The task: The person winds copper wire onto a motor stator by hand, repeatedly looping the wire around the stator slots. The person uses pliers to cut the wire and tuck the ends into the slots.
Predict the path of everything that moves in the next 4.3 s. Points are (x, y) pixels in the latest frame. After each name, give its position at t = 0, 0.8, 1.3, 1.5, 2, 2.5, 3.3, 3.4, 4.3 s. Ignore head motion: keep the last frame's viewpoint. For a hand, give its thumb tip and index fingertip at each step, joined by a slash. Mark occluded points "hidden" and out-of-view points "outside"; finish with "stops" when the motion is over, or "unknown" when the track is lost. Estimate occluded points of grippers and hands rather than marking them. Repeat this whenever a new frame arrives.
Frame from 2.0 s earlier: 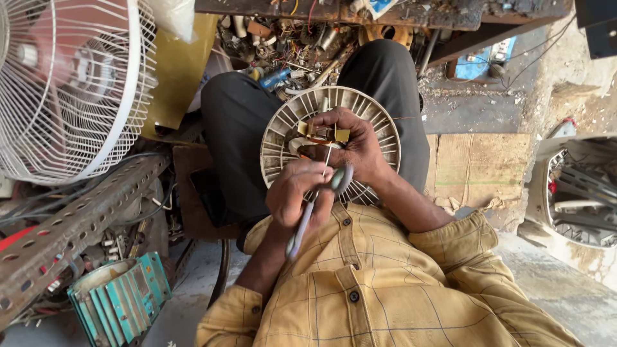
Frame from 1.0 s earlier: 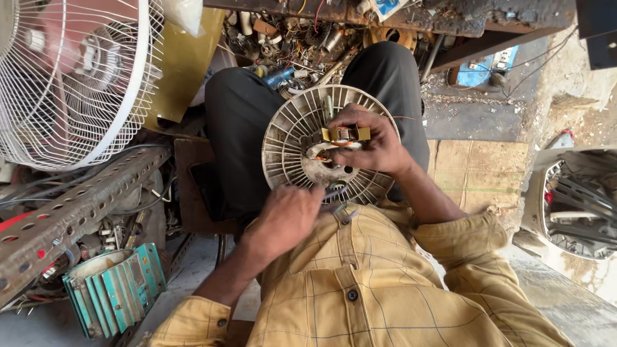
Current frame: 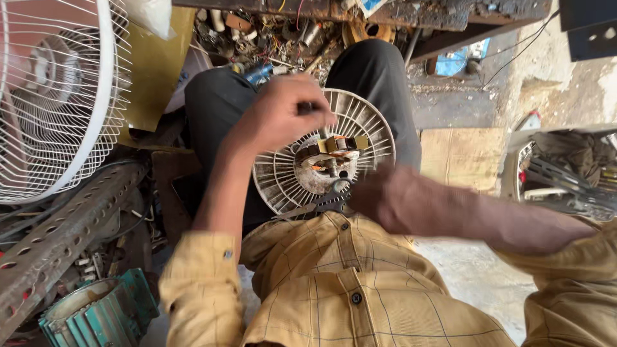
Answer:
thin copper wire: (337, 154) (334, 153) (336, 157) (332, 123) (335, 148) (339, 151) (344, 99) (346, 84) (345, 133)
left hand: (341, 121)/(335, 114) (338, 175)/(335, 165) (337, 134)/(337, 130) (327, 162)/(320, 159) (338, 164)/(333, 160) (343, 131)/(343, 121) (310, 117)/(311, 107) (318, 103)/(319, 96) (355, 114)/(341, 105)
right hand: (368, 190)/(360, 183) (343, 149)/(344, 145) (371, 178)/(376, 177) (346, 112)/(346, 110) (347, 151)/(356, 146) (353, 179)/(360, 177) (384, 92)/(386, 103) (388, 64)/(388, 73) (372, 158)/(365, 148)

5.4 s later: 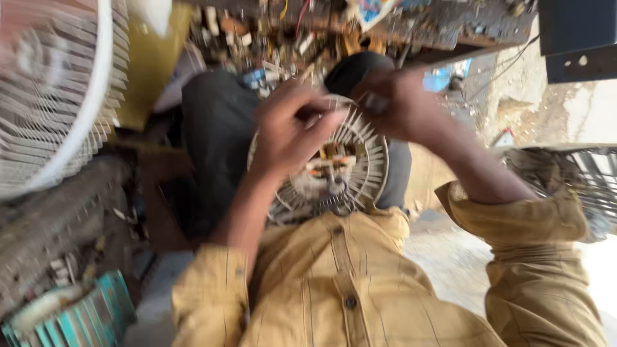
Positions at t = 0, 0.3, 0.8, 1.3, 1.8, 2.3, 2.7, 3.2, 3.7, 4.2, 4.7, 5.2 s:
thin copper wire: (351, 111) (334, 163) (338, 154) (356, 124) (348, 112) (327, 131) (333, 159) (337, 152) (355, 122) (346, 104) (329, 129) (331, 152)
left hand: (332, 125)/(323, 121) (342, 153)/(341, 146) (351, 127)/(341, 119) (343, 131)/(331, 124) (332, 133)/(321, 133) (321, 158)/(314, 157) (340, 150)/(336, 144) (347, 124)/(338, 117) (345, 121)/(335, 112) (329, 122)/(321, 119) (317, 156)/(312, 155) (331, 178)/(327, 170)
right hand: (352, 108)/(356, 102) (352, 187)/(358, 186) (367, 171)/(361, 170) (365, 136)/(365, 134) (352, 106)/(353, 105) (339, 109)/(336, 109) (353, 180)/(352, 182) (369, 173)/(360, 167) (365, 127)/(367, 124) (357, 101)/(359, 100) (339, 111)/(341, 108) (336, 140)/(337, 139)

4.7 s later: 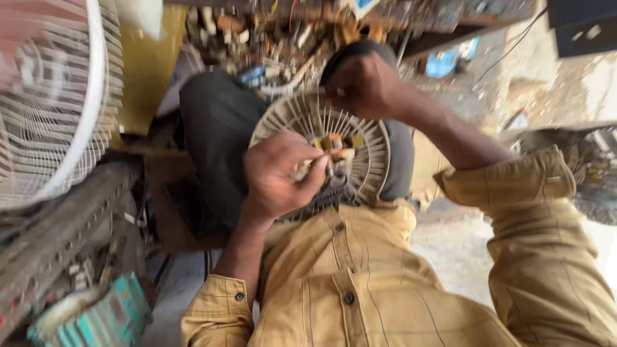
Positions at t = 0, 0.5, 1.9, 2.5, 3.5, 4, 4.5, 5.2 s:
thin copper wire: (326, 125) (328, 150) (339, 99) (339, 100) (327, 151) (329, 149) (337, 133) (335, 143)
left hand: (315, 154)/(309, 154) (330, 175)/(326, 167) (325, 120)/(317, 116) (328, 124)/(318, 121) (325, 172)/(327, 161) (335, 132)/(327, 122) (354, 121)/(343, 110) (338, 123)/(337, 118)
right hand: (336, 107)/(338, 103) (333, 136)/(334, 135) (351, 97)/(353, 92) (349, 97)/(346, 84) (337, 150)/(330, 144) (354, 158)/(361, 160) (368, 137)/(365, 136) (358, 175)/(352, 172)

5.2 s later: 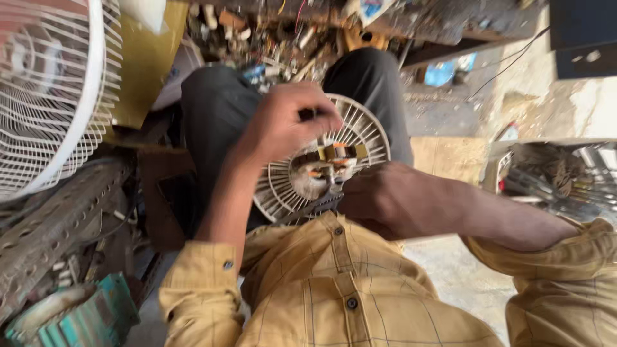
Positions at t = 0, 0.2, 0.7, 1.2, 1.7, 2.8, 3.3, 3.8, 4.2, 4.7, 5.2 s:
thin copper wire: (340, 156) (328, 142) (340, 157) (364, 104) (335, 128) (344, 147) (332, 140) (334, 158) (340, 143) (364, 109) (328, 130)
left hand: (344, 137)/(343, 131) (332, 186)/(328, 179) (344, 173)/(346, 162) (358, 128)/(346, 115) (322, 156)/(314, 154) (342, 180)/(340, 173) (327, 158)/(320, 151) (335, 185)/(331, 168) (350, 129)/(340, 120) (344, 126)/(331, 120) (318, 140)/(308, 143)
right hand: (362, 189)/(356, 186) (333, 130)/(342, 130) (355, 187)/(349, 183) (384, 90)/(390, 91) (348, 91)/(348, 86) (354, 134)/(357, 131) (343, 115)/(344, 109) (337, 154)/(334, 151) (361, 156)/(357, 154) (367, 115)/(365, 105) (341, 110)/(345, 105)

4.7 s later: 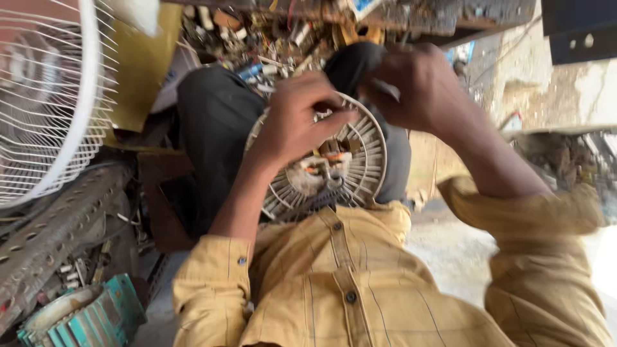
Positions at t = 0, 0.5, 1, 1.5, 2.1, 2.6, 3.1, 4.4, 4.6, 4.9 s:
thin copper wire: (359, 104) (323, 126) (321, 135) (334, 154) (338, 153) (333, 150) (339, 139) (336, 150) (324, 130) (339, 133)
left hand: (339, 122)/(326, 116) (314, 137)/(304, 141) (328, 173)/(321, 163) (332, 157)/(333, 148) (339, 178)/(335, 160) (340, 126)/(338, 122) (343, 125)/(336, 118) (338, 120)/(335, 112) (321, 163)/(312, 165) (349, 110)/(340, 103)
right hand: (363, 111)/(361, 101) (336, 106)/(340, 101) (333, 119)/(325, 118) (349, 172)/(345, 168) (342, 169)/(339, 162) (361, 186)/(361, 183) (361, 149)/(366, 151) (356, 172)/(361, 173) (333, 120)/(333, 116) (366, 152)/(367, 150)

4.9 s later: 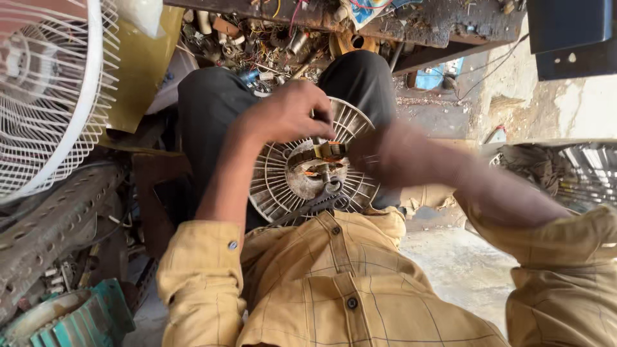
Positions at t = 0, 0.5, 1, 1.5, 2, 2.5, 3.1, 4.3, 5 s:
thin copper wire: (338, 143) (360, 114) (327, 128) (322, 140) (331, 163) (338, 144) (340, 143) (349, 124) (334, 150)
left hand: (350, 122)/(340, 114) (344, 124)/(333, 117) (324, 150)/(317, 148) (324, 178)/(319, 172) (332, 162)/(326, 155) (345, 122)/(334, 115) (347, 124)/(337, 116) (347, 123)/(336, 114) (342, 123)/(335, 116)
right hand: (364, 162)/(365, 160) (363, 117)/(360, 111) (340, 109)/(339, 105) (331, 135)/(335, 129) (345, 175)/(339, 173) (367, 156)/(362, 158) (369, 161)/(373, 156) (371, 138)/(356, 134) (365, 174)/(366, 171)

